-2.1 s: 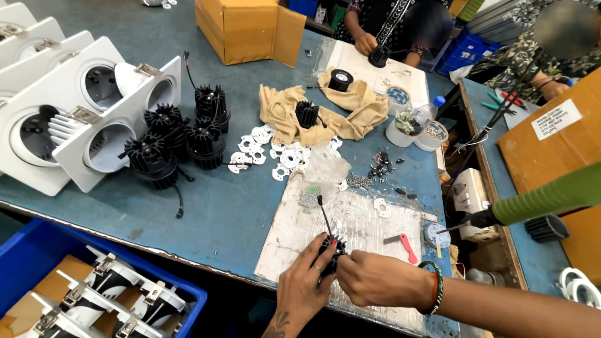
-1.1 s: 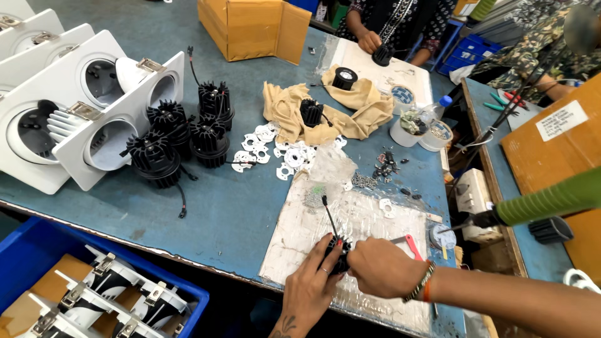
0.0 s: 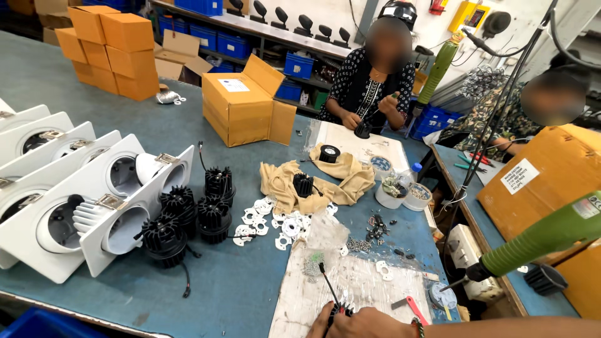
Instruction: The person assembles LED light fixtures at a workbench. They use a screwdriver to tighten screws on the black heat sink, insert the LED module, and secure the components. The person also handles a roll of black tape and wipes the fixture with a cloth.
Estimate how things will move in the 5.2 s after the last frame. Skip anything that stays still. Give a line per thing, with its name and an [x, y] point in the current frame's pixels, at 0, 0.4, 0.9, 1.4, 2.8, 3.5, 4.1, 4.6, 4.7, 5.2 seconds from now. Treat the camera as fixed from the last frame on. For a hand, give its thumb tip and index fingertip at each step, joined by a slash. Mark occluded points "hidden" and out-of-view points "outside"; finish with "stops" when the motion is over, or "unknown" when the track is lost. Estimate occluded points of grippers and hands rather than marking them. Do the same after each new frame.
black finned heat sink LED module with wire: [339, 317] [339, 322] [342, 317] [340, 321] [334, 322] [342, 330] [339, 330] [334, 329] stops
left hand: [337, 320]/[332, 301] [347, 337]/[341, 316] [340, 335]/[341, 311] outside/[340, 315] [336, 328]/[338, 315] outside/[347, 318] outside/[343, 320] [333, 337]/[339, 321] [331, 335]/[339, 320] outside/[335, 323]
right hand: [348, 330]/[348, 325] outside/[365, 334] outside/[368, 332] outside/[370, 331] outside/[358, 336] outside outside outside outside outside/[359, 331]

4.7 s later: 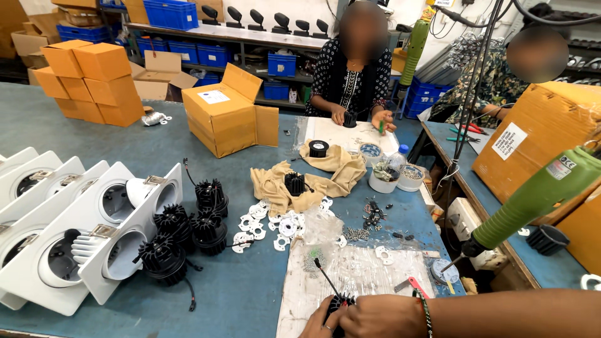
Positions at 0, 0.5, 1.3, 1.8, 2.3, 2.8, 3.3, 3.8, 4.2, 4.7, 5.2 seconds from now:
left hand: [337, 320]/[343, 304] [348, 335]/[340, 308] [345, 331]/[342, 309] [339, 323]/[342, 310] [347, 336]/[341, 307] outside/[344, 307] [346, 334]/[342, 308] [338, 321]/[342, 309] [343, 314]/[344, 305] unknown
right hand: [365, 334]/[363, 323] [360, 323]/[357, 311] [359, 322]/[361, 314] [364, 328]/[369, 315] [367, 323]/[361, 314] [372, 328]/[371, 328] [365, 334]/[358, 327] [363, 330]/[373, 323] [364, 321]/[366, 308] [357, 317]/[366, 314] [367, 322]/[376, 314]

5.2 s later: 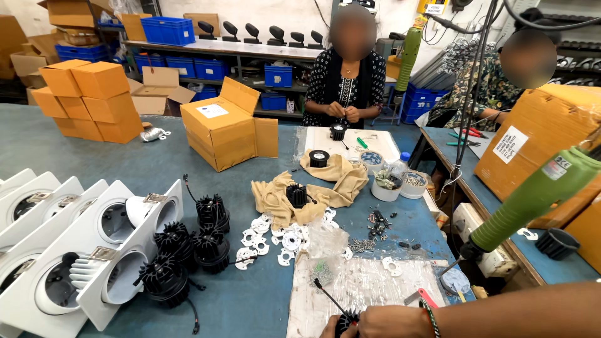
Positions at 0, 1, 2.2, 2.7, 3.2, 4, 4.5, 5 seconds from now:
black finned heat sink LED module with wire: hidden hidden [346, 322] [349, 319] [352, 314] [351, 313] [353, 318] [361, 316]
small green-handled screwdriver: hidden hidden hidden hidden hidden hidden [394, 305] [409, 314]

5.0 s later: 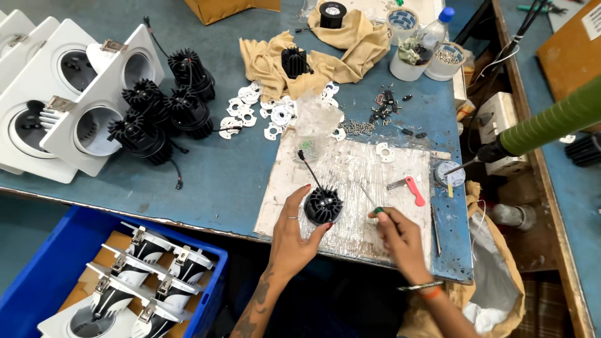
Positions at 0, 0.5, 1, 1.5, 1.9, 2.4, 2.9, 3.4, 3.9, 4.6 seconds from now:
black finned heat sink LED module with wire: [323, 207] [322, 195] [314, 186] [314, 184] [315, 190] [330, 213] [348, 223] [340, 206] [340, 213] [336, 209]
small green-handled screwdriver: [378, 210] [382, 208] [385, 209] [382, 209] [387, 212] [379, 220] [400, 201] [407, 212] [408, 206] [396, 205]
left hand: [326, 225]/[305, 187] [324, 199]/[294, 170] [304, 184]/[305, 174] [287, 180]/[307, 173] [288, 184]/[315, 176] [304, 198]/[335, 199] [321, 207]/[352, 209] [315, 195]/[342, 194] [336, 233]/[352, 195] [333, 229]/[333, 167]
right hand: [380, 215]/[369, 218] [386, 215]/[374, 211] [387, 216]/[376, 211] [385, 217]/[374, 214] [385, 218]/[379, 215] [357, 218]/[359, 208] [383, 198]/[379, 212] [391, 211]/[387, 215] [403, 211]/[395, 208] [401, 214]/[390, 203]

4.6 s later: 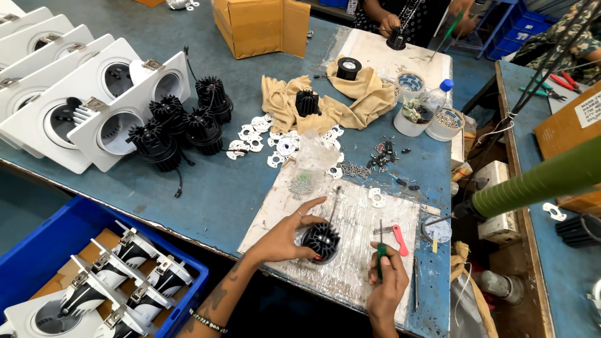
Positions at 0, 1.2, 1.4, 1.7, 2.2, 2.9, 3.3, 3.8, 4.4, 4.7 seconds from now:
black finned heat sink LED module with wire: [320, 241] [318, 240] [317, 239] [314, 239] [314, 238] [308, 242] [320, 245] [326, 248] stops
small green-handled screwdriver: [381, 248] [352, 272] [343, 266] [344, 262] [347, 255] [350, 245] [383, 271] [400, 281] [381, 286] [364, 271]
left hand: [314, 261]/[325, 200] [319, 262]/[321, 204] [319, 264]/[321, 204] [308, 262]/[324, 209] [307, 259]/[327, 232] [308, 268]/[321, 227] [327, 261]/[320, 209] [330, 274]/[340, 215] [346, 269]/[338, 241] [336, 242]/[338, 231]
right hand: [385, 258]/[376, 245] [357, 293]/[337, 261] [352, 288]/[333, 258] [339, 265]/[340, 255] [338, 261]/[347, 257] [354, 259]/[361, 249] [386, 279]/[397, 272] [405, 289]/[410, 281] [388, 296]/[386, 282] [376, 286]/[359, 266]

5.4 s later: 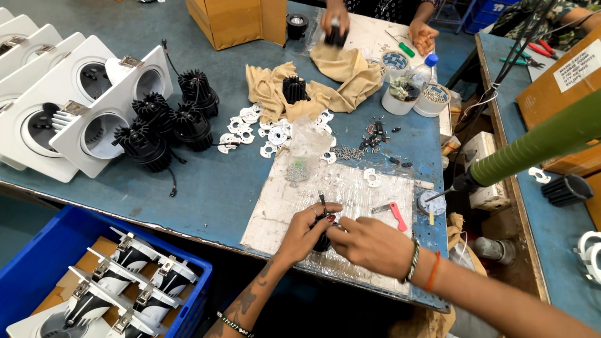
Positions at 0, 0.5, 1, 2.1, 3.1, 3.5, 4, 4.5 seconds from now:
black finned heat sink LED module with wire: [322, 233] [325, 233] [320, 234] [315, 234] [319, 239] [317, 236] [312, 210] [318, 212]
small green-handled screwdriver: [338, 226] hidden hidden hidden hidden [375, 213] [350, 223] [378, 220]
left hand: [327, 220]/[338, 209] [328, 215]/[339, 210] [323, 215]/[335, 208] [318, 216]/[327, 215] [319, 219]/[328, 216] [331, 239]/[324, 212] [305, 202]/[310, 190] [302, 198]/[311, 190]
right hand: [351, 251]/[347, 243] [352, 248]/[364, 245] [349, 246]/[344, 235] [344, 243]/[341, 228] [349, 252]/[353, 248] [378, 224]/[379, 211] [357, 234]/[351, 215] [329, 215]/[329, 198]

